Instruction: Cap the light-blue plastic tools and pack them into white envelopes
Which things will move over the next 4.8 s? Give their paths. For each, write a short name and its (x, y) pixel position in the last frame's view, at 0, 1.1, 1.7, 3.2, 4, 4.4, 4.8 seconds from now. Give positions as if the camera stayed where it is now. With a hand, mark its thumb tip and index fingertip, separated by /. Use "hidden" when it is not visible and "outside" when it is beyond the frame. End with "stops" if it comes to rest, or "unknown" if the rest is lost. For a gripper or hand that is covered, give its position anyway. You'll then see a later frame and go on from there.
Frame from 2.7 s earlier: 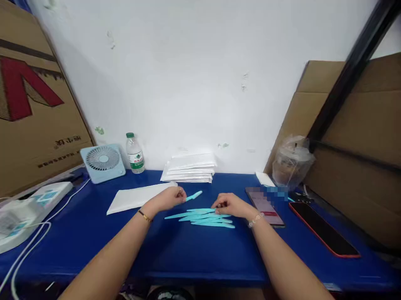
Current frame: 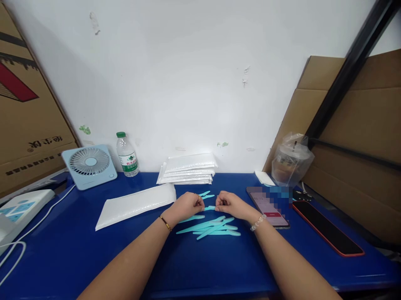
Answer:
light-blue plastic tool: hidden hidden hidden (215, 228) (215, 228) (215, 228) (209, 212)
light-blue plastic tool: hidden hidden hidden (196, 221) (208, 205) hidden hidden
left hand: (203, 209)/(203, 212) (203, 203)/(202, 205) (202, 202)/(202, 193) (200, 199)/(199, 202) (202, 205)/(202, 207) (205, 204)/(206, 195) (210, 204)/(210, 198)
right hand: (216, 209)/(219, 209) (218, 207)/(218, 207) (220, 219)/(221, 217) (228, 202)/(229, 203) (219, 205)/(221, 207) (226, 217)/(227, 213) (223, 213)/(224, 214)

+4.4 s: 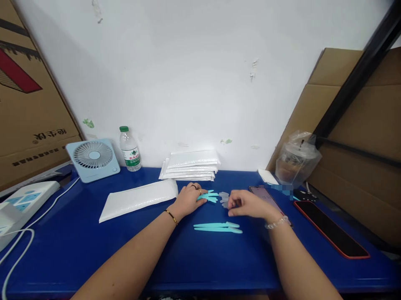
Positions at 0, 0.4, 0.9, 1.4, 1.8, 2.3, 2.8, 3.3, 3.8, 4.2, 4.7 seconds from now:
light-blue plastic tool: (218, 230) (218, 230) (218, 230) (213, 205) (213, 192) (206, 182) (211, 187) (210, 216) stops
light-blue plastic tool: (216, 225) (211, 208) hidden hidden hidden hidden hidden hidden hidden hidden hidden
clear plastic cap: hidden hidden hidden hidden (225, 191) (228, 184) (223, 186) (223, 221) stops
left hand: (207, 200)/(208, 192) (213, 200)/(212, 194) (204, 201)/(206, 187) (212, 202)/(209, 207) (207, 190)/(207, 199) (198, 183)/(199, 186) (202, 187)/(203, 189) (205, 214)/(204, 213) (200, 198)/(200, 196) (201, 188)/(201, 191) (203, 189)/(203, 194)
right hand: (228, 214)/(229, 210) (225, 210)/(226, 211) (228, 198)/(229, 198) (220, 208)/(222, 209) (230, 190)/(230, 190) (234, 182)/(231, 184) (228, 184)/(226, 188) (225, 217)/(228, 220) (233, 205)/(232, 207) (230, 189)/(228, 189) (227, 186)/(225, 188)

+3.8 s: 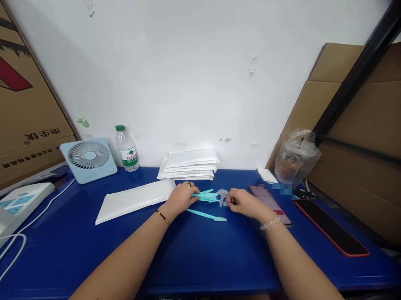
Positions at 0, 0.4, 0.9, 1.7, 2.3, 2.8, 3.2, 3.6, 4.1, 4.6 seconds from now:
light-blue plastic tool: hidden (206, 189) (209, 188) (207, 211) (207, 211) (207, 211) (207, 211) hidden hidden hidden
left hand: (199, 198)/(199, 196) (200, 188)/(200, 190) (202, 189)/(202, 194) (197, 196)/(197, 200) (199, 189)/(198, 194) (201, 190)/(201, 194) (202, 203)/(202, 202) (199, 201)/(199, 204) (205, 207)/(201, 206) (202, 201)/(200, 200)
right hand: (232, 205)/(232, 207) (230, 188)/(228, 188) (226, 186)/(224, 188) (230, 199)/(229, 201) (228, 187)/(227, 188) (224, 189)/(222, 191) (226, 203)/(221, 202) (223, 201)/(221, 203) (226, 200)/(223, 201) (233, 199)/(231, 201)

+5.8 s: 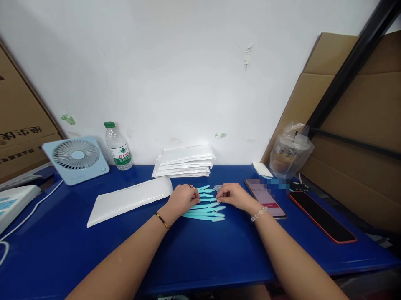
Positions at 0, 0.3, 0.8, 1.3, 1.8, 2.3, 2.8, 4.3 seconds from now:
left hand: (200, 200)/(197, 201) (201, 202)/(198, 200) (196, 196)/(194, 198) (200, 199)/(197, 201) (193, 191)/(191, 190) (198, 193)/(197, 193) (196, 193)/(196, 197) (196, 196)/(198, 198)
right hand: (218, 200)/(217, 201) (220, 196)/(218, 197) (226, 193)/(225, 195) (217, 200)/(218, 201) (220, 190)/(220, 190) (222, 191)/(223, 193) (222, 195)/(223, 196) (214, 197)/(215, 199)

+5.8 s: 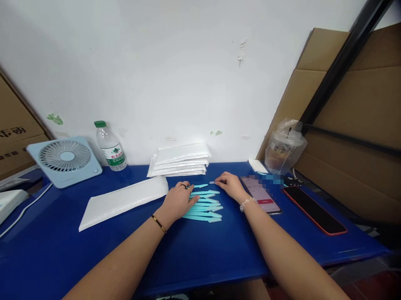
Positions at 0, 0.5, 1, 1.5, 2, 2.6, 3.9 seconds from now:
white padded envelope: (123, 201) (123, 201) (123, 201) (123, 201) (123, 201) (146, 201) (189, 207)
bunch of light-blue plastic tools: (202, 206) (202, 206) (202, 204) (203, 208) (201, 202) (206, 195) (219, 181)
left hand: (200, 196)/(195, 187) (203, 200)/(200, 188) (201, 221)/(198, 188) (196, 214)/(197, 208) (190, 212)/(197, 182) (162, 196)/(166, 191) (201, 188)/(206, 180)
right hand: (217, 182)/(215, 183) (213, 186)/(211, 186) (212, 210)/(207, 184) (210, 214)/(206, 208) (207, 203)/(204, 201) (217, 203)/(220, 204) (233, 187)/(230, 184)

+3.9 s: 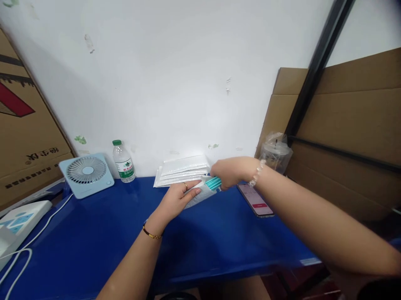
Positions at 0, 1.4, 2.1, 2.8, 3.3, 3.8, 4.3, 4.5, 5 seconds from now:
white padded envelope: (191, 197) (200, 205) (221, 175) stops
white padded envelope: (184, 164) (184, 164) (184, 164) (183, 164) (173, 186) (183, 175) (143, 173) (113, 176) (163, 184)
bunch of light-blue plastic tools: hidden hidden hidden hidden hidden hidden (200, 194) (200, 203) (199, 211)
left hand: (201, 190)/(205, 185) (216, 190)/(214, 176) (196, 182)/(200, 179) (191, 180)/(194, 182) (160, 176)/(168, 173) (195, 175)/(180, 161) (157, 169)/(145, 160) (130, 171)/(119, 162) (158, 174)/(162, 172)
right hand: (225, 189)/(224, 187) (223, 172)/(222, 174) (246, 171)/(240, 168) (207, 159)/(210, 164) (202, 192)/(201, 197) (204, 186)/(199, 187) (210, 183)/(211, 192) (211, 187)/(215, 198) (205, 193)/(205, 181)

